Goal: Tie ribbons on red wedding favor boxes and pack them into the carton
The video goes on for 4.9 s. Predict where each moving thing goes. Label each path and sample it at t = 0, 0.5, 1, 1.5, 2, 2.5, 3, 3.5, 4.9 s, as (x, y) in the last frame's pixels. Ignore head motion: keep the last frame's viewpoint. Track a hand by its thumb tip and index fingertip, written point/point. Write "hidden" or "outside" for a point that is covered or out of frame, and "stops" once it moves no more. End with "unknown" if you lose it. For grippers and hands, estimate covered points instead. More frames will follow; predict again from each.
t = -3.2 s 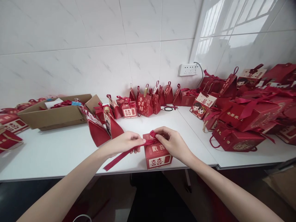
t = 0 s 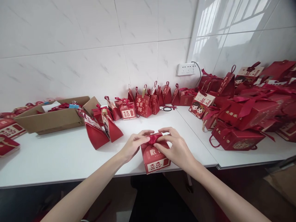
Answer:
red rectangular favor box with ribbon: (155, 155) (155, 154) (157, 155) (157, 155) (156, 154) (156, 155) (156, 155) (158, 149) (154, 147)
left hand: (150, 138)/(152, 144) (145, 140)/(149, 147) (145, 150)/(143, 155) (142, 146)/(138, 156) (146, 145)/(141, 155) (145, 146)/(138, 156) (144, 149)/(138, 158) (141, 140)/(137, 134) (144, 145)/(149, 132)
right hand: (156, 143)/(154, 144) (160, 142)/(158, 147) (165, 147)/(167, 152) (173, 133)/(177, 144) (161, 140)/(165, 147) (164, 138)/(165, 146) (168, 140)/(174, 149) (166, 181)/(171, 186) (166, 155)/(162, 154)

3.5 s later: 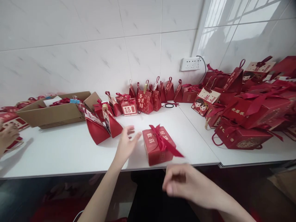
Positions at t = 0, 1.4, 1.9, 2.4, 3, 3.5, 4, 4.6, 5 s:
red rectangular favor box with ribbon: (159, 146) (154, 144) (153, 138) (153, 139) (154, 140) stops
left hand: (142, 136)/(137, 130) (145, 141)/(149, 128) (148, 133)/(153, 129) (149, 137)/(158, 132) (151, 135)/(159, 131) (154, 136)/(158, 131) (153, 132)/(158, 131) (149, 129)/(148, 122) (145, 128)/(142, 135)
right hand: (166, 179)/(171, 183) (167, 152)/(163, 151) (166, 143)/(165, 144) (167, 147)/(164, 148) (166, 166)/(164, 166) (141, 153)/(140, 161) (148, 167)/(151, 178) (159, 126)/(156, 122) (156, 125)/(159, 128)

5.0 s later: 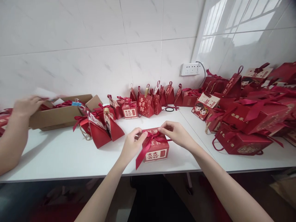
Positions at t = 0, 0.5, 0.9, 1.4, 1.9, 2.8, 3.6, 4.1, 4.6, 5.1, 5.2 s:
red rectangular favor box with ribbon: (155, 146) (154, 145) (155, 146) (156, 146) (157, 149) (158, 149) (159, 150) stops
left hand: (146, 132)/(143, 139) (144, 131)/(146, 130) (145, 132)/(145, 132) (147, 131)/(146, 130) (147, 133)/(147, 133) (150, 139)/(151, 139) (155, 143)/(163, 142) (158, 142)/(162, 142) stops
right hand: (157, 129)/(160, 133) (158, 130)/(160, 134) (158, 130)/(161, 134) (159, 130)/(162, 134) (159, 130)/(160, 131) (163, 129)/(166, 130) (170, 146)/(171, 141) (166, 159)/(171, 161) (152, 161)/(151, 179) (166, 168)/(167, 187) (180, 147)/(181, 165)

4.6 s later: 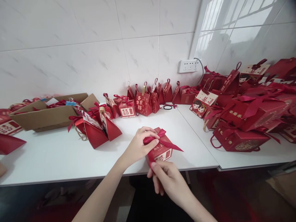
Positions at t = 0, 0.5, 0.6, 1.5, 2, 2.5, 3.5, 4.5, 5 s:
left hand: (157, 140)/(159, 140) (157, 139)/(159, 140) (157, 139)/(159, 140) (157, 139)/(159, 140) (156, 139)/(155, 132) (146, 135)/(143, 143) (143, 137)/(141, 146) (156, 140)/(147, 132) (144, 151)/(140, 136)
right hand: (149, 161)/(149, 179) (163, 168)/(165, 187) (178, 146)/(179, 164) (172, 160)/(180, 175) (157, 127)/(161, 132) (160, 129)/(163, 136) (166, 134)/(171, 138) (163, 147)/(165, 135) (184, 152)/(177, 133)

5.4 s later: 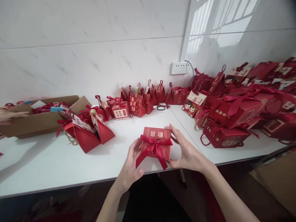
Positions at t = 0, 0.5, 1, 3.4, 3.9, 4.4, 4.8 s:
red rectangular favor box with ribbon: (156, 144) outside hidden hidden hidden hidden hidden
red triangular favor box with cartoon couple and gold loop: (103, 129) (103, 129) (103, 129) (103, 129) (103, 129) (106, 129) (133, 115)
left hand: (146, 167)/(141, 138) (219, 154)/(224, 155) outside unknown

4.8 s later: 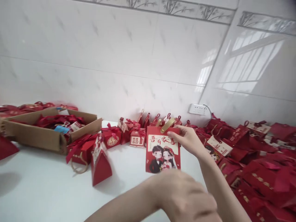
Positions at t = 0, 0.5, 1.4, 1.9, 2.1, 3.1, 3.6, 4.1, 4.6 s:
red triangular favor box with cartoon couple and gold loop: (163, 150) (180, 166) (191, 178) (188, 177) (181, 162) (186, 163) (186, 166) (193, 169) (192, 173)
left hand: (197, 192)/(191, 198) (180, 130)/(181, 133) (188, 138)/(184, 142) (190, 140)/(189, 144) (181, 130)/(178, 136) (180, 126)/(178, 133) (180, 126)/(177, 132) (185, 128)/(182, 136) (190, 134)/(188, 141)
right hand: (168, 131)/(169, 134) (180, 140)/(178, 143) (192, 145)/(188, 150) (181, 138)/(179, 143) (188, 126)/(179, 129) (186, 134)/(189, 131) (186, 135)/(184, 136) (190, 136)/(189, 130) (193, 142)/(190, 146)

